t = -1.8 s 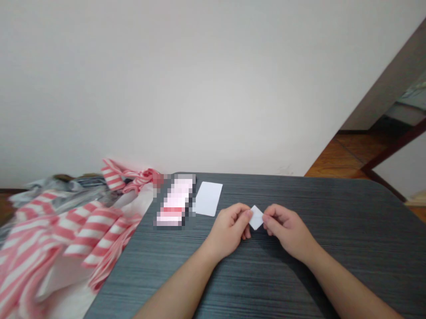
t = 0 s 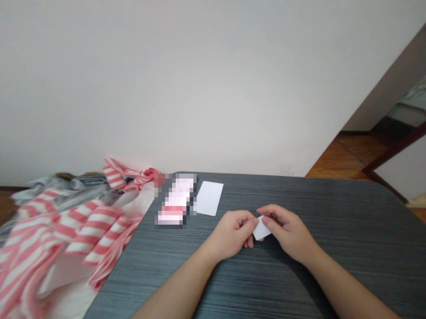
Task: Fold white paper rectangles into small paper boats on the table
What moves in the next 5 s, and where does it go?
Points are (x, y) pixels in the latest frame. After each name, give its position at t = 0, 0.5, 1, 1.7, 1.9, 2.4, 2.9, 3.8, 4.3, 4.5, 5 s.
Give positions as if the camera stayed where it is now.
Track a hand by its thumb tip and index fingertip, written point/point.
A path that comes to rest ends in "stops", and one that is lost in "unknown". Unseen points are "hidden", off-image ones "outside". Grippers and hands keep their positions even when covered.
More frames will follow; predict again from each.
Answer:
folded white paper: (262, 228) (258, 225) (254, 221) (254, 222) (254, 223) (256, 219) stops
left hand: (260, 220)/(257, 237) (260, 219)/(259, 232) (257, 214)/(255, 227) (259, 213)/(255, 224) (257, 215)/(253, 227) (259, 215)/(262, 231) (261, 220)/(262, 233) (260, 217)/(257, 234) stops
right hand: (263, 220)/(257, 215) (261, 221)/(256, 217) (263, 226)/(257, 225) (260, 226)/(255, 227) (261, 226)/(256, 229) (263, 219)/(263, 226) (264, 219)/(262, 221) (262, 219)/(266, 232) stops

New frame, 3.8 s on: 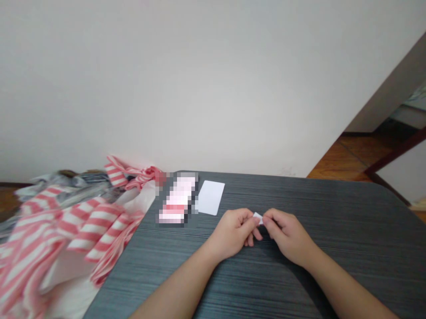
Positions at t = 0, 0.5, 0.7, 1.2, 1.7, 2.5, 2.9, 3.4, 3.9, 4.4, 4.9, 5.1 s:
left hand: (261, 218)/(258, 234) (259, 217)/(257, 234) (260, 217)/(256, 235) (261, 218)/(258, 236) (255, 212)/(258, 225) (260, 218)/(257, 228) (262, 219)/(259, 233) (259, 217)/(256, 227) (256, 214)/(254, 223) stops
right hand: (264, 219)/(267, 233) (263, 219)/(268, 234) (262, 220)/(267, 234) (260, 222)/(266, 236) (266, 216)/(272, 229) (264, 217)/(269, 231) (263, 217)/(269, 232) (265, 217)/(269, 229) (266, 214)/(270, 226) (268, 213)/(272, 225) (269, 213)/(272, 225) (267, 218)/(271, 229)

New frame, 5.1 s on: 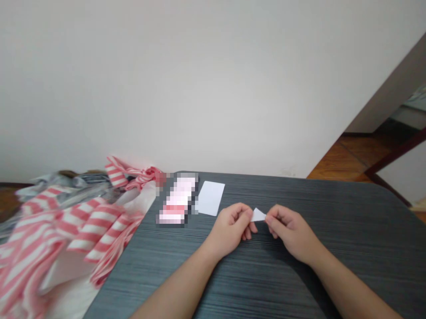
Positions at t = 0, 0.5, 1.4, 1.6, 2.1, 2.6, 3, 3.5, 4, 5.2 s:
folded white paper: (258, 215) (255, 222) (260, 224) (261, 224) (260, 221) (259, 219) stops
left hand: (254, 211)/(254, 220) (256, 214)/(253, 226) (261, 221)/(263, 230) (261, 222)/(263, 235) (264, 224)/(265, 224) (262, 219)/(265, 220) (259, 217)/(261, 210) (259, 217)/(258, 209) (258, 219)/(256, 214) (258, 217)/(254, 229)
right hand: (266, 218)/(271, 229) (263, 223)/(266, 233) (261, 219)/(264, 222) (261, 219)/(263, 220) (262, 218)/(262, 219) (262, 219)/(259, 216) (265, 217)/(258, 217) (262, 221)/(259, 224) (259, 223)/(259, 222) (258, 226)/(263, 239)

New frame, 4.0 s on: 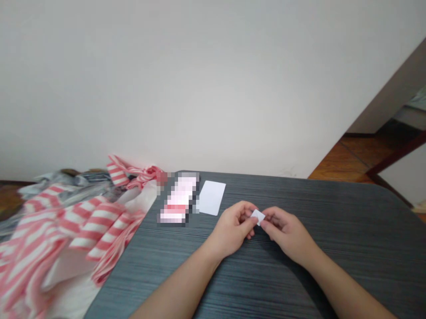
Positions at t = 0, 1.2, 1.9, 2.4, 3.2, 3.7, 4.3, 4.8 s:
folded white paper: (258, 216) (258, 219) (257, 223) (260, 219) (260, 225) stops
left hand: (260, 219)/(258, 214) (259, 217)/(256, 229) (257, 216)/(254, 228) (258, 215)/(258, 227) (260, 220)/(259, 234) stops
right hand: (261, 223)/(260, 222) (260, 226)/(265, 239) (258, 229)/(265, 241) (264, 219)/(267, 232) (263, 220)/(264, 230) stops

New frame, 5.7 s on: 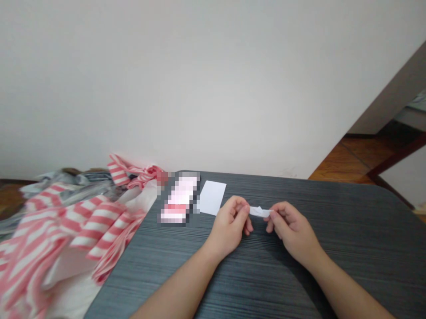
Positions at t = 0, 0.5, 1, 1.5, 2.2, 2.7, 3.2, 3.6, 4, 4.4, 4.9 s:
folded white paper: (260, 212) (261, 211) (260, 213) (261, 217) (260, 215) (262, 215) (261, 216) (261, 216) (262, 216) (261, 220) (260, 223)
left hand: (251, 206)/(249, 209) (251, 207)/(250, 208) (251, 208)/(253, 212) (253, 213)/(257, 218) (260, 218)/(262, 224) (258, 216)/(260, 224) (260, 216)/(259, 227) (261, 218)/(259, 226) (261, 216)/(257, 226) (261, 219)/(259, 228) (261, 220)/(259, 229)
right hand: (270, 212)/(269, 218) (274, 213)/(270, 214) (272, 214)/(267, 216) (262, 224)/(259, 222) (265, 219)/(262, 223) (263, 219)/(263, 226) (263, 220)/(266, 229) (263, 220)/(265, 231) (264, 220)/(267, 230) (262, 222)/(264, 233) (264, 221)/(265, 235)

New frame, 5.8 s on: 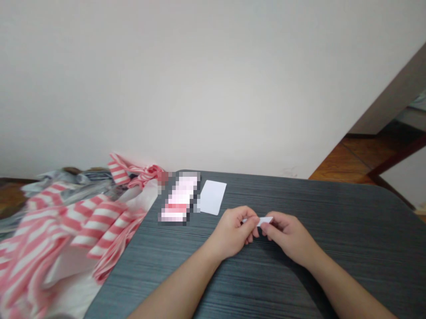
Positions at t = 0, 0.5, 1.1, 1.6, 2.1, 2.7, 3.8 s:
left hand: (260, 219)/(257, 228) (263, 223)/(259, 231) (261, 218)/(258, 226) (257, 213)/(255, 223) (254, 210)/(254, 225) (260, 216)/(260, 225) (259, 217)/(258, 231)
right hand: (262, 225)/(264, 235) (264, 221)/(268, 233) (266, 220)/(269, 231) (268, 218)/(270, 229) (267, 218)/(270, 229) (266, 221)/(269, 232) (265, 220)/(266, 232)

